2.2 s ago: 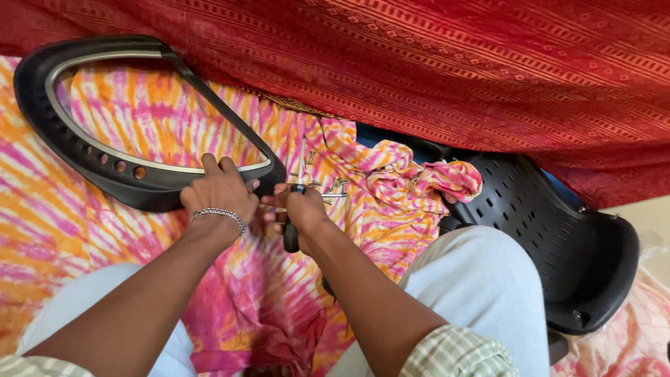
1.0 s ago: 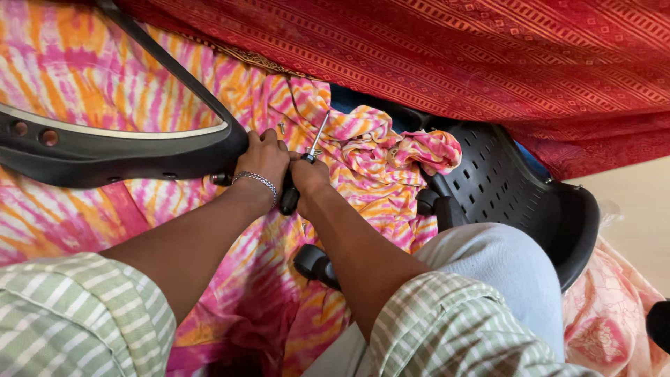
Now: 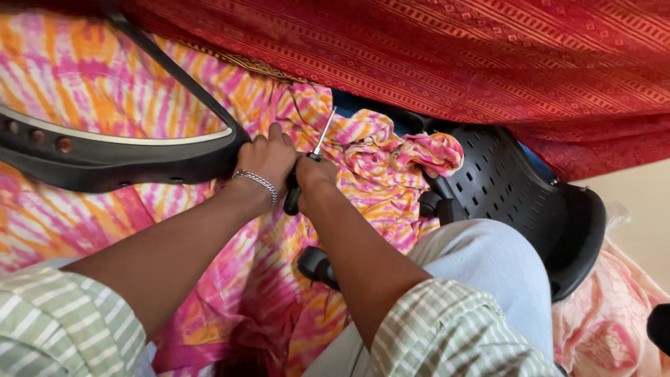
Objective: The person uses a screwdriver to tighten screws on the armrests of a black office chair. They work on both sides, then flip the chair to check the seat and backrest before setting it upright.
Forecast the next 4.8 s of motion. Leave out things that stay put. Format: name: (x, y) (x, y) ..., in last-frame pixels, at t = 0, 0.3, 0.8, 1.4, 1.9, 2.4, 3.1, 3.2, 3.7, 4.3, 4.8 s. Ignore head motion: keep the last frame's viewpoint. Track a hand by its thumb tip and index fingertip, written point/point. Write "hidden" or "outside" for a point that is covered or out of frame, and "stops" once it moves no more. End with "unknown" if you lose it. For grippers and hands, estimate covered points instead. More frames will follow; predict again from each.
black-handled screwdriver: (313, 158) (270, 107) hidden hidden hidden hidden hidden hidden hidden hidden hidden
left hand: (277, 164)/(278, 145) (205, 106)/(213, 105) unknown
right hand: (297, 156)/(294, 161) (230, 110)/(220, 104) unknown

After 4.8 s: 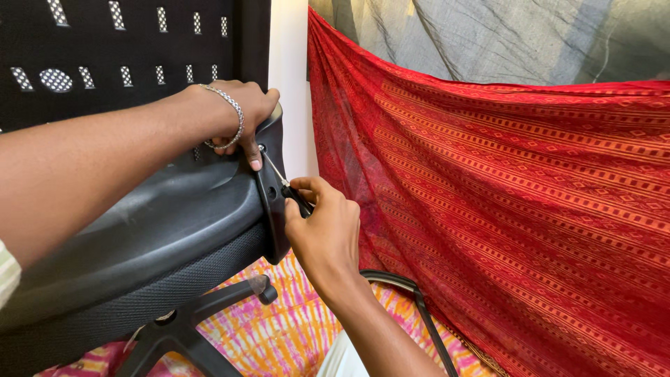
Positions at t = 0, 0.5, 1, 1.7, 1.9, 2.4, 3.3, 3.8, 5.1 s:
black-handled screwdriver: (290, 193) (291, 191) (289, 182) (300, 169) (299, 180) (300, 172) (297, 164) (301, 168) (290, 173)
left hand: (257, 171)/(253, 120) (255, 165)/(251, 118) (254, 165)/(253, 117) (254, 161)/(254, 113) (255, 163)/(254, 116) (254, 167)/(258, 116) (253, 160)/(232, 135) (254, 155)/(248, 127) (254, 157)/(261, 114)
right hand: (292, 198)/(298, 183) (292, 200)/(297, 182) (293, 207)/(294, 173) (314, 186)/(328, 171) (323, 182)/(321, 210) (313, 180)/(329, 177) (318, 178)/(335, 164) (324, 189)/(343, 163) (304, 175)/(302, 183)

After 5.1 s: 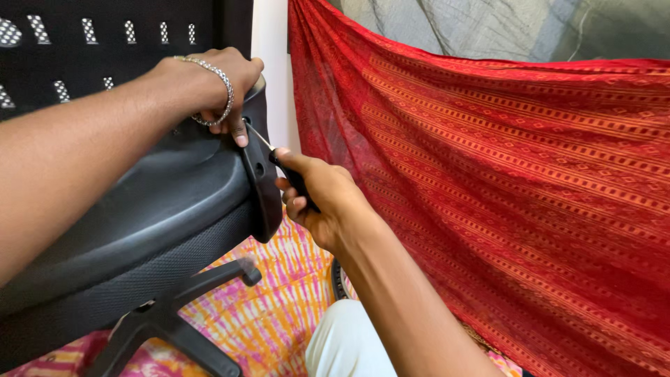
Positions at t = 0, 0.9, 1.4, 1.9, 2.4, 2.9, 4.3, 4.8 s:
black-handled screwdriver: (277, 157) (277, 168) (278, 168) (279, 172) (278, 162) (276, 177) (286, 161) (283, 170)
small silver screw: (245, 121) (247, 128) (246, 128) (246, 131) (246, 129) (246, 130) (249, 131) (249, 135)
left hand: (237, 140)/(243, 93) (229, 129)/(231, 97) (229, 134)/(227, 97) (229, 134)/(232, 99) (226, 131)/(231, 98) (228, 133)/(234, 100) (231, 131)/(237, 98) (230, 137)/(239, 104)
right hand: (292, 158)/(291, 168) (281, 180)/(287, 163) (283, 184)/(287, 162) (283, 187)/(285, 163) (299, 193)/(275, 158) (289, 207)/(276, 176) (309, 174)/(316, 159) (283, 179)/(290, 177)

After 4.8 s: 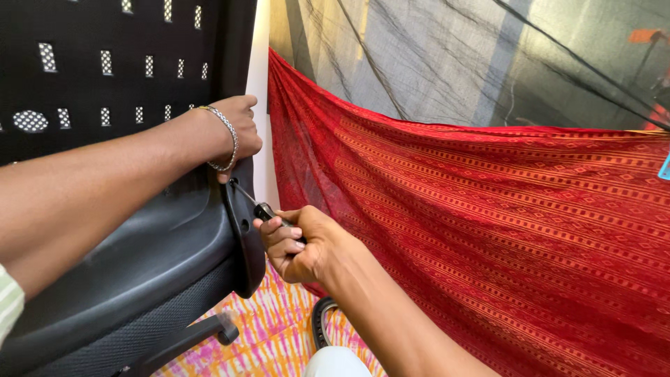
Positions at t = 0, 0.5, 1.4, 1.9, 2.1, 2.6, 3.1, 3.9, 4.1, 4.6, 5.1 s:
black-handled screwdriver: (264, 212) (261, 211) (263, 213) (266, 211) (265, 210) (265, 208) (264, 216) (269, 204) (267, 198) (261, 215) (261, 211)
right hand: (264, 220)/(271, 218) (276, 230)/(282, 220) (271, 235)/(283, 229) (272, 223)/(283, 215) (269, 219)/(282, 217) (267, 215)/(280, 202) (268, 212)/(269, 223) (275, 216)/(299, 197) (279, 211)/(289, 197) (275, 214)/(269, 240) (261, 221)/(274, 214)

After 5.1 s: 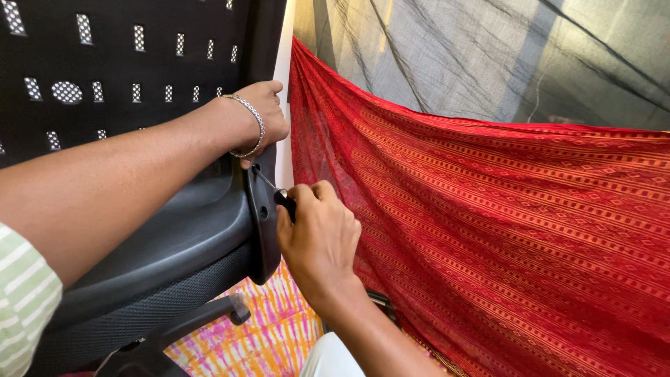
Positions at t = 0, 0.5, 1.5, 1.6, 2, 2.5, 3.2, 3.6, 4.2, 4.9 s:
small silver screw: (255, 168) (254, 168) (253, 168) (251, 168) (249, 171) (252, 166) (252, 169) (254, 164) (251, 170) (242, 161)
left hand: (238, 168)/(248, 142) (237, 170)/(248, 143) (234, 169)/(245, 144) (235, 169)/(246, 144) (233, 172)/(250, 146) (234, 169)/(249, 144) (230, 169)/(251, 145) (236, 166)/(251, 142) (233, 171)/(249, 146) (256, 157)/(259, 142)
right hand: (282, 207)/(295, 201) (275, 207)/(301, 193) (285, 200)/(302, 192) (284, 206)/(291, 186) (286, 193)/(292, 201) (279, 203)/(284, 206) (283, 201)/(283, 217) (274, 197)/(284, 204) (285, 192)/(291, 214) (284, 199)/(271, 209)

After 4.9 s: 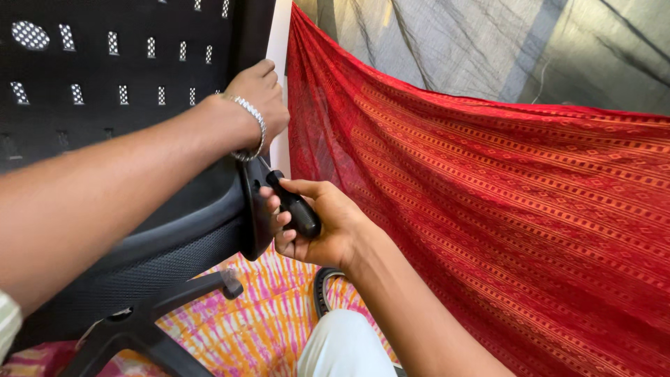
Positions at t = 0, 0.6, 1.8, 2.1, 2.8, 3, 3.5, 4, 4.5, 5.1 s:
black-handled screwdriver: (276, 180) (324, 235) (320, 257) (345, 260) outside outside outside (437, 366) outside (439, 314)
small silver screw: hidden hidden hidden hidden hidden hidden hidden hidden (423, 373) (406, 297)
left hand: (255, 138)/(259, 122) (314, 202)/(324, 188) (302, 230)/(317, 253) (331, 235)/(344, 255) outside outside (421, 366)/(426, 365) (414, 352)/(419, 355) (415, 361)/(423, 363) (397, 293)/(398, 290)
right hand: (284, 183)/(270, 193) (302, 238)/(308, 255) (306, 246)/(303, 263) (335, 249)/(323, 256) outside outside outside/(439, 376) (426, 364)/(426, 357) (430, 374)/(432, 370) (417, 300)/(417, 293)

